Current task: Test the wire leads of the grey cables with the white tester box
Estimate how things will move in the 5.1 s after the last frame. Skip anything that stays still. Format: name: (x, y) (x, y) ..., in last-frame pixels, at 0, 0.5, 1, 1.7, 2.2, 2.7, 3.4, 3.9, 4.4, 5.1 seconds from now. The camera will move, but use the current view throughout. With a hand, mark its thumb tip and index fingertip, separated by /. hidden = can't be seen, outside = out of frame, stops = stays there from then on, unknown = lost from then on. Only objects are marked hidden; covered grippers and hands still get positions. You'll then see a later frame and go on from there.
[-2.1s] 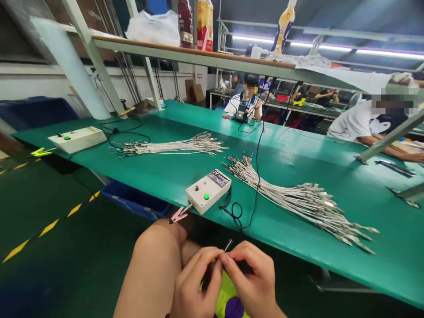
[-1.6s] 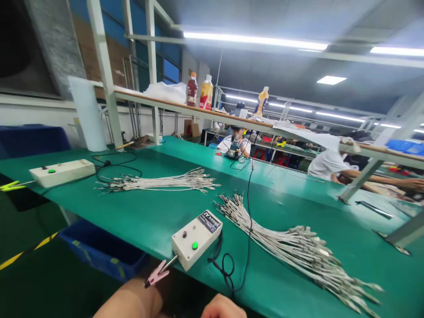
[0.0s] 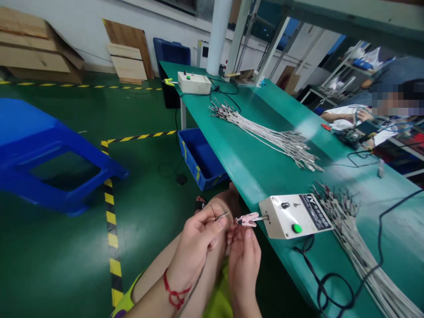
grey cable with wire leads: (217, 219) (222, 216) (225, 217) (225, 218) (226, 220) (226, 222) (228, 237) (236, 243) (233, 238) (224, 226)
left hand: (227, 217)/(226, 219) (230, 214)/(228, 218) (232, 217)/(232, 218) (234, 217)/(233, 219) (234, 219)/(230, 226) (235, 221)/(229, 229) (235, 239)/(229, 242) (239, 245)/(239, 248) (235, 240)/(235, 243) (230, 226)/(229, 227)
right hand: (248, 229)/(237, 227) (260, 224)/(250, 212) (259, 219)/(251, 214) (260, 220)/(250, 215) (249, 244)/(256, 235) (284, 244)/(303, 231) (237, 241)/(236, 239) (241, 235)/(239, 241) unknown

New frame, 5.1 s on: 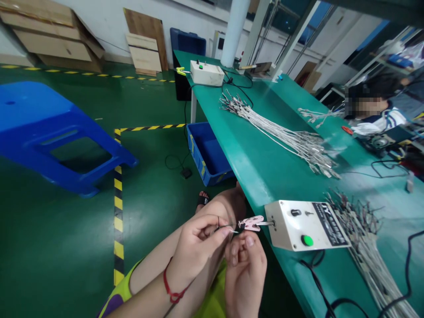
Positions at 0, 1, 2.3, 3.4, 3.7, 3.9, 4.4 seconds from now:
grey cable with wire leads: (224, 229) (227, 220) (229, 223) (227, 224) (221, 226) (220, 229) (227, 239)
left hand: (231, 229)/(229, 230) (235, 219)/(236, 220) (235, 223)/(236, 222) (233, 223)/(238, 222) (228, 224)/(233, 222) (228, 229)/(231, 229) (231, 240)/(232, 245)
right hand: (247, 234)/(241, 239) (261, 227)/(252, 219) (260, 230)/(253, 219) (283, 246)/(309, 243) unknown

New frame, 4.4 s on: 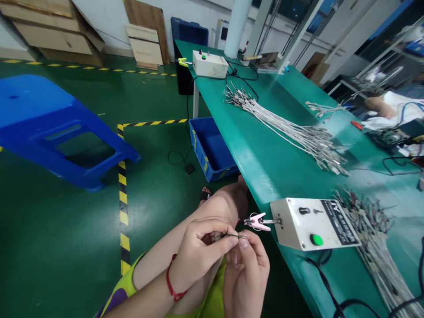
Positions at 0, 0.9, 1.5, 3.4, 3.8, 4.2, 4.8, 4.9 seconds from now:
grey cable with wire leads: (232, 236) (231, 233) (229, 218) (232, 220) (230, 220) (226, 223) (234, 238) (234, 244)
left hand: (237, 238)/(237, 243) (234, 235)/(235, 236) (235, 218)/(235, 219) (239, 221)/(242, 221) (238, 220)/(241, 221) (233, 224)/(235, 227) (235, 240)/(239, 244) (237, 249)/(243, 256)
right hand: (242, 236)/(239, 237) (240, 244)/(241, 241) (268, 225)/(257, 214) unknown

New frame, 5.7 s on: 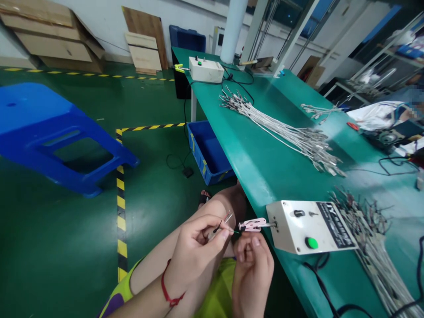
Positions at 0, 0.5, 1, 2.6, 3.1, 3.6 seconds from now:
grey cable with wire leads: (221, 228) (221, 221) (223, 220) (226, 224) (224, 225) (226, 243)
left hand: (226, 227)/(228, 231) (227, 222)/(229, 225) (229, 222)/(230, 224) (234, 225)/(241, 224) (235, 229)/(237, 219) (227, 246)/(233, 250)
right hand: (254, 237)/(246, 242) (263, 229)/(250, 231) (263, 226)/(255, 218) unknown

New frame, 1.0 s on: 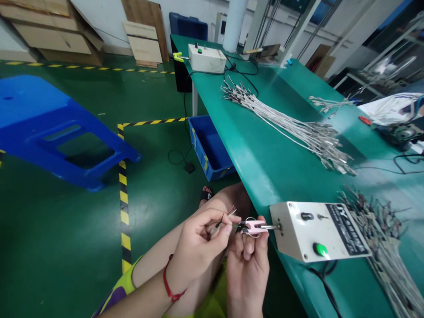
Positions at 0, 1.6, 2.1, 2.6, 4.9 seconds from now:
grey cable with wire leads: (223, 222) (226, 226) (224, 227) (226, 248) hidden
left hand: (229, 225)/(231, 227) (234, 228)/(242, 226) (236, 233)/(238, 221) (227, 252)/(233, 257) unknown

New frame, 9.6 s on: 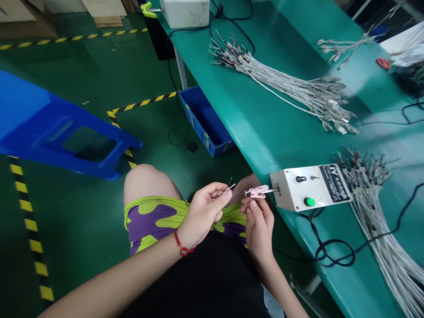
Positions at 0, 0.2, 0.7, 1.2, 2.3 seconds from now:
grey cable with wire leads: (225, 191) (232, 190) stops
left hand: (235, 192)/(232, 193) (241, 191)/(238, 192) (242, 192)/(237, 193) (241, 188)/(237, 191) (244, 190)/(240, 190)
right hand: (253, 200)/(247, 198) (262, 198)/(256, 196) (269, 192)/(260, 192) (267, 192)/(257, 187) (267, 188)/(259, 184)

